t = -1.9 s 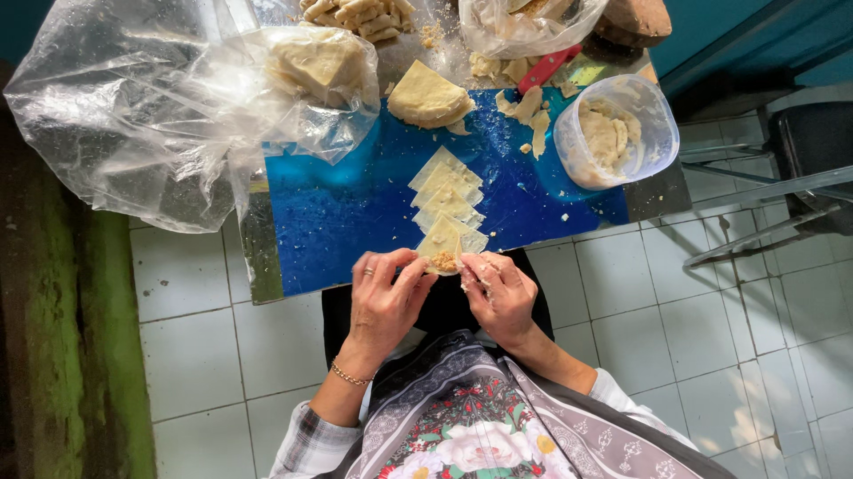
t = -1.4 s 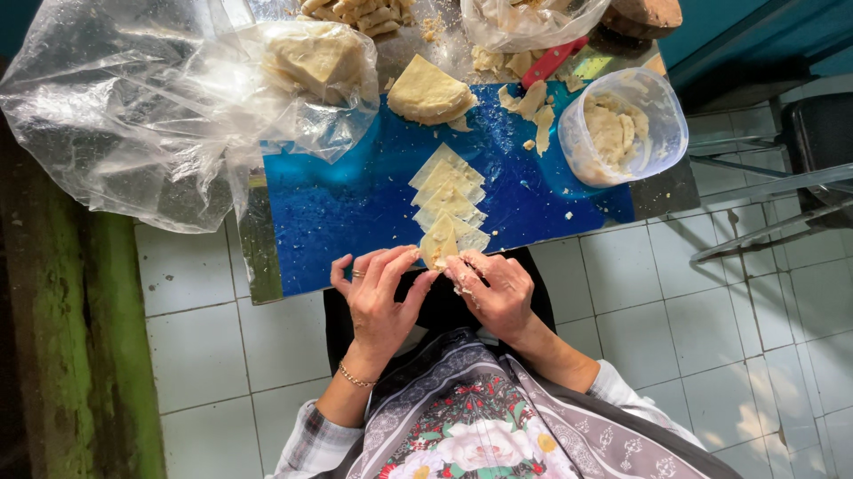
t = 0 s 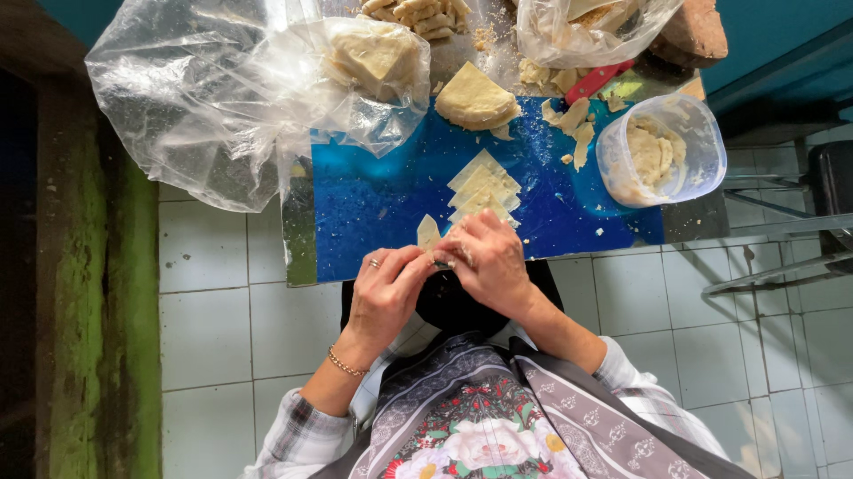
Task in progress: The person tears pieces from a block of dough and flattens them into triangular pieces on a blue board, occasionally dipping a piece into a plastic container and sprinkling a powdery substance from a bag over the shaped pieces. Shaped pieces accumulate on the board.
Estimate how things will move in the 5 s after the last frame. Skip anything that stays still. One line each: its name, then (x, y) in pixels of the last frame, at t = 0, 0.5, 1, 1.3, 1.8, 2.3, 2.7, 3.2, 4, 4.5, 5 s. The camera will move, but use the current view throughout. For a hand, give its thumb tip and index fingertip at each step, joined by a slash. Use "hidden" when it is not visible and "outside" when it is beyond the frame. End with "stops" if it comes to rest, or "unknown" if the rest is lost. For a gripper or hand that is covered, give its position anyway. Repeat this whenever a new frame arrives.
small white plastic spoon: hidden hidden outside outside outside outside outside outside outside outside (580, 6)
thin triangular pastry wrapper: (431, 239) (429, 233) (429, 232) (426, 228) (435, 220) (423, 212) (428, 182) outside hidden hidden hidden
left hand: (427, 265)/(429, 257) (423, 251)/(423, 242) (423, 242)/(422, 241) (419, 250)/(424, 240) (420, 234)/(422, 220) (417, 223)/(417, 211) (415, 195)/(421, 202) (454, 248)/(446, 235) (467, 263)/(461, 247) (460, 242)/(462, 229) (461, 248)/(455, 236)
right hand: (439, 253)/(443, 247) (437, 255)/(433, 249) (436, 250)/(435, 239) (433, 235)/(434, 230) (439, 224)/(434, 216) (436, 226)/(425, 202) (449, 183)/(440, 174) outside (623, 192)/(643, 187) (500, 243)/(471, 218) outside

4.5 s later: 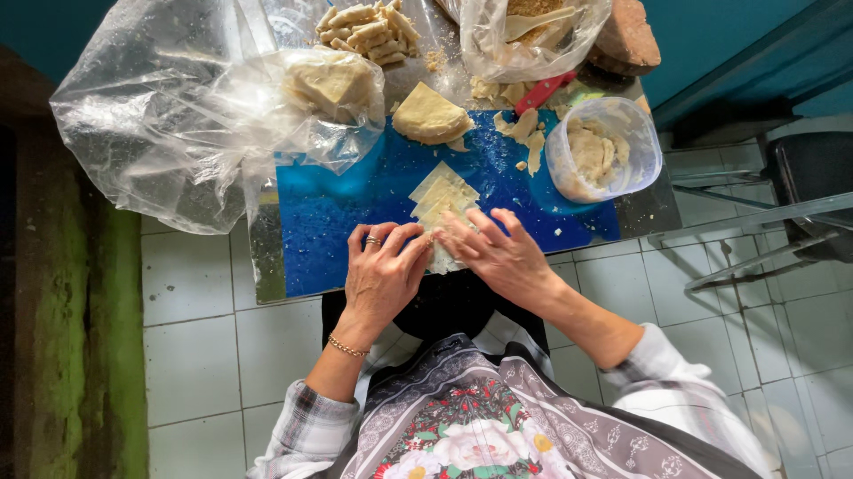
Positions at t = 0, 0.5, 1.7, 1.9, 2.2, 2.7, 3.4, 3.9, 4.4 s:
small white plastic spoon: (533, 23) (523, 28) (467, 235) (458, 249) (466, 235) hidden hidden hidden hidden
left hand: (426, 251)/(427, 239) (426, 256)/(419, 246) (435, 269)/(436, 249) (439, 273)/(442, 257) (419, 267)/(414, 253) (427, 265)/(417, 261) (438, 270)/(431, 257) (437, 272)/(435, 260) (420, 254)/(421, 243)
right hand: (466, 250)/(435, 227) (554, 7)/(567, 2) (487, 226)/(486, 218) (487, 261)/(472, 242) (503, 239)/(486, 226) (543, 38)/(545, 32) (467, 260)/(473, 250) (457, 267)/(459, 256) (451, 256)/(447, 249)

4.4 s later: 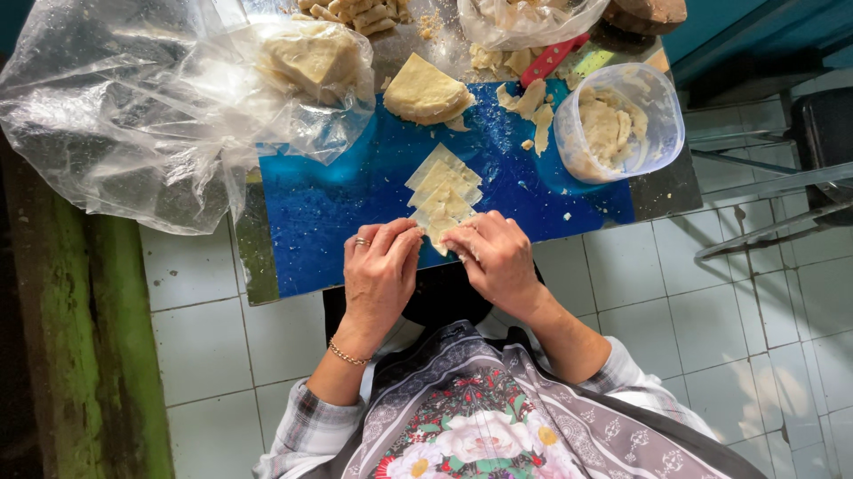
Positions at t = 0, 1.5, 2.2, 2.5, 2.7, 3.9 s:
thin triangular pastry wrapper: (439, 237) (510, 230) (509, 226) (512, 226) (511, 224) hidden
left hand: (419, 244)/(419, 232) (485, 256)/(488, 244) (501, 247)/(509, 237) (499, 238)/(494, 239) (505, 246)/(507, 237) (416, 226)/(411, 212)
right hand: (452, 244)/(448, 238) (512, 239)/(519, 234) (515, 236)/(516, 230) (516, 243)/(519, 233) (515, 237)/(519, 229) (458, 55)/(455, 40)

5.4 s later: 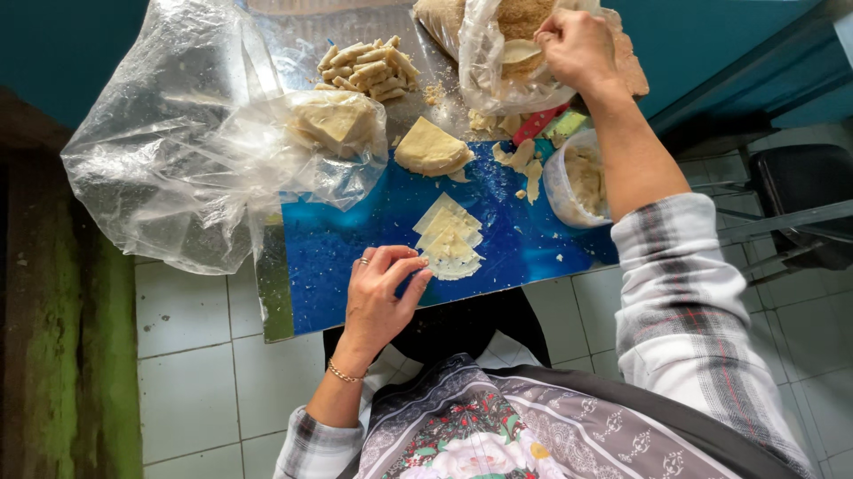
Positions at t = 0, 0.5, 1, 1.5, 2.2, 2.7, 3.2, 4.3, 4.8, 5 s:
small white plastic spoon: (524, 51) (517, 47) (473, 210) (460, 254) (522, 70) stops
thin triangular pastry wrapper: (452, 261) (452, 261) (452, 261) (456, 267) (455, 262) (455, 262) (454, 257) (501, 262) stops
left hand: (427, 274)/(423, 264) (419, 269)/(415, 263) (429, 262)/(432, 245) (427, 280)/(434, 263) (436, 270)/(429, 263) (439, 277)/(434, 256) (443, 276)/(443, 262) (437, 269)/(441, 260) (490, 274)/(485, 272) (491, 280)/(493, 271)
right hand: (540, 36)/(539, 35) (541, 30)/(538, 35) (500, 196)/(497, 193) (493, 260)/(477, 246) (510, 182)/(509, 182) (473, 268)/(486, 254) (467, 267)/(476, 255) (506, 285)/(498, 270) (502, 282)/(503, 269) (502, 274)/(504, 269)

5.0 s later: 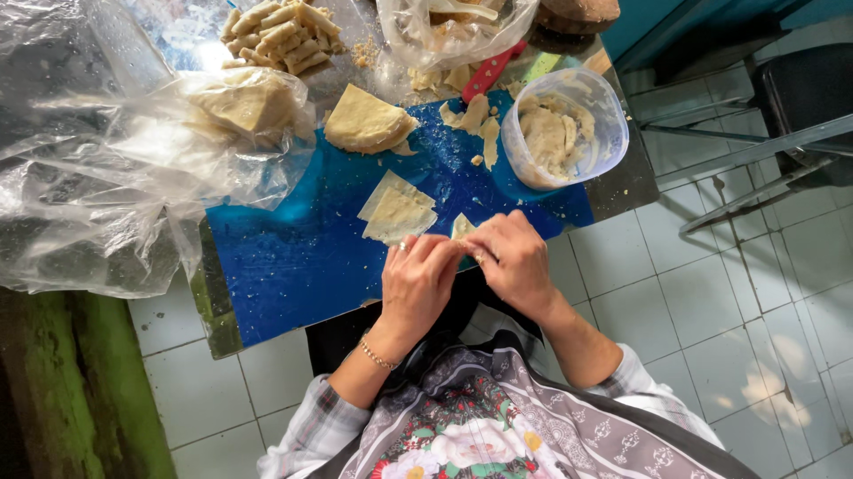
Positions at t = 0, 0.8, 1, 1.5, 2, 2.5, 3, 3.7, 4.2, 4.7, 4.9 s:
small white plastic spoon: (460, 8) (460, 8) (460, 8) (460, 8) (460, 8) (460, 8) hidden hidden (480, 5) (413, 200) (414, 199)
thin triangular pastry wrapper: (462, 233) (465, 233) (466, 234) (462, 236) (460, 224) (334, 43) hidden hidden hidden hidden hidden
left hand: (457, 256)/(457, 246) (459, 244)/(452, 245) (458, 254)/(456, 248) (454, 253)/(454, 239) (430, 238)/(436, 216) (392, 247)/(388, 234) (397, 247)/(391, 238) (400, 250)/(392, 241) (386, 241)/(382, 233) (400, 235)/(404, 207) (402, 237)/(403, 210)
right hand: (471, 246)/(471, 241) (477, 256)/(469, 241) (476, 253)/(473, 245) (471, 249)/(473, 237) (460, 253)/(468, 218) (352, 56)/(349, 46) outside outside (516, 5)/(514, 3) (436, 189)/(434, 183) (437, 188)/(435, 184)

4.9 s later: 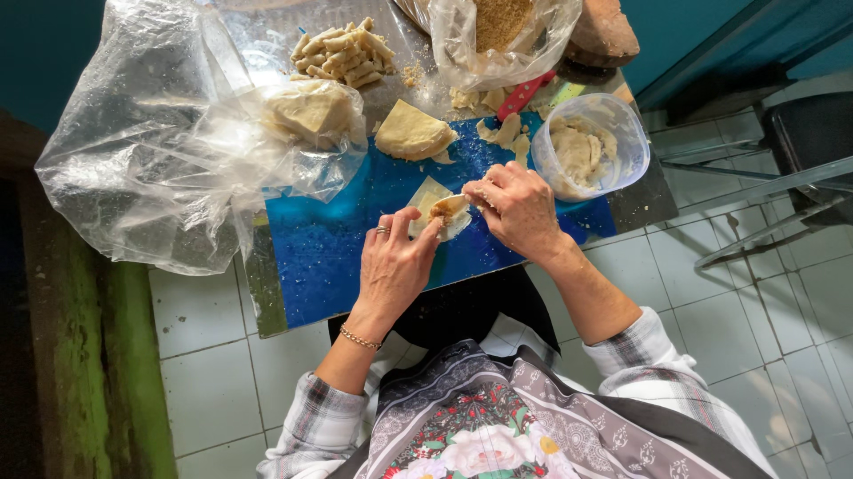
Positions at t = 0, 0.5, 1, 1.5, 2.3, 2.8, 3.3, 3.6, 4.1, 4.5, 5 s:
small white plastic spoon: (450, 205) (452, 208) (464, 192) (508, 18) (505, 44) stops
thin triangular pastry wrapper: (446, 224) (447, 223) (443, 220) (444, 219) (438, 222) (434, 226) (451, 246) (452, 254) (458, 253) stops
left hand: (434, 242)/(438, 216) (432, 246)/(438, 219) (427, 239)/(426, 217) (421, 235)/(426, 223) (422, 236)/(413, 233) (428, 238)/(428, 231) (416, 232)/(415, 222) (446, 273)/(445, 266) (447, 273)/(448, 268) (450, 264)/(447, 260) (449, 261)/(449, 254)
right hand: (469, 199)/(468, 194) (470, 199)/(469, 194) (488, 183)/(487, 181) (544, 4)/outside (461, 222)/(469, 213) (440, 245)/(438, 225) (465, 270)/(454, 261) (458, 263)/(462, 256) (463, 266)/(468, 259) (463, 265)/(463, 257) (464, 264)/(461, 254)

